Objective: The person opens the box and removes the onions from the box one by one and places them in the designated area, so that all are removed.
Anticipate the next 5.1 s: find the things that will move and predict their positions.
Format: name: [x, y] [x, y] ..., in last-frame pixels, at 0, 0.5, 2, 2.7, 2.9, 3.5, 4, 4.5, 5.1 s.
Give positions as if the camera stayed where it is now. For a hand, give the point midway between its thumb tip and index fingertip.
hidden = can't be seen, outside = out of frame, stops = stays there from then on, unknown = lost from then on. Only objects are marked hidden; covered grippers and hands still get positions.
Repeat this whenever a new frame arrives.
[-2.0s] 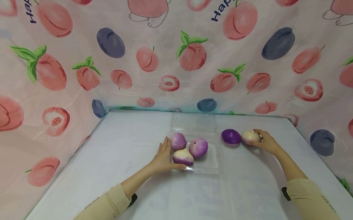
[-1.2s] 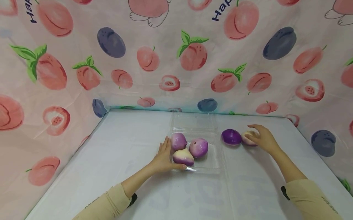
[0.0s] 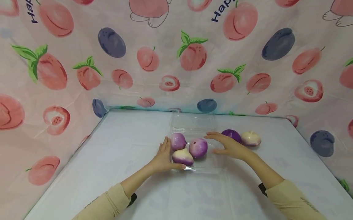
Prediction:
dark purple onion with a pale patch: [198, 148] [198, 148] [200, 148] [205, 144] [205, 143] [208, 142] [208, 145] [208, 145] [212, 147]
right hand: [209, 144] [199, 152] [201, 149] [203, 144] [204, 144] [207, 142] [206, 145] [209, 145] [210, 148]

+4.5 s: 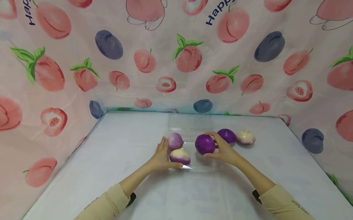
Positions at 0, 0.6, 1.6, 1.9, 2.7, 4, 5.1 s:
dark purple onion with a pale patch: [205, 144] [208, 146] [214, 141] [216, 138] [230, 133] [256, 130] [265, 137]
right hand: [206, 144] [206, 147] [214, 141] [217, 138] [232, 132] [257, 129] [268, 134]

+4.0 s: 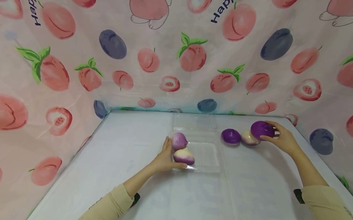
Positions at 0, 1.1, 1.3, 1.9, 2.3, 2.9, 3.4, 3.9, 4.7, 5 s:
dark purple onion with a pale patch: [263, 130] [272, 138] [271, 139] [269, 137] [273, 140] stops
right hand: [264, 129] [275, 134] [273, 135] [271, 134] [268, 129] [263, 127] [249, 130] [227, 137] [204, 142] [197, 145]

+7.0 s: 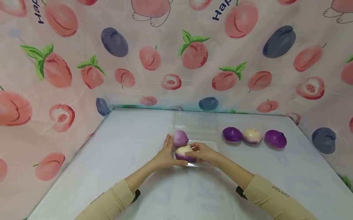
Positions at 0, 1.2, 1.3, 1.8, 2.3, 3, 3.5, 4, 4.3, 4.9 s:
cream onion with a purple base: [186, 154] [206, 147] [207, 146] [221, 141] [233, 141] [238, 146] [237, 151] [238, 153] stops
right hand: [188, 150] [207, 146] [209, 145] [222, 141] [234, 140] [240, 145] [238, 148] [237, 151] [238, 149] [224, 137]

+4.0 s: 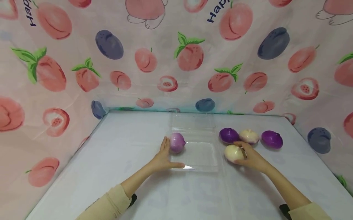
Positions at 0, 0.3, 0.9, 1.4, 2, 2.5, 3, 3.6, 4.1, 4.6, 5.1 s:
light purple onion: [177, 142] [177, 142] [177, 142] [177, 142] [177, 142] [177, 142] [177, 142] [176, 142] [180, 142] [185, 140] [189, 136]
right hand: [234, 152] [234, 150] [220, 139] [196, 138] [183, 138] [179, 140] [177, 140] [176, 141] [179, 141] [183, 137] [189, 134]

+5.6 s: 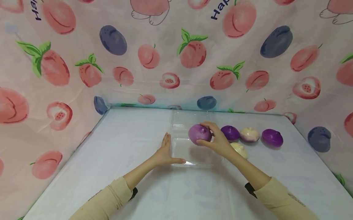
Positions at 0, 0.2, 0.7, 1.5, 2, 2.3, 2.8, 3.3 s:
light purple onion: [200, 134] [205, 135] [225, 134] [251, 140] [255, 142] [256, 144] [256, 147] [258, 151]
right hand: [199, 132] [205, 134] [225, 132] [252, 138] [256, 140] [256, 141] [256, 145] [257, 149]

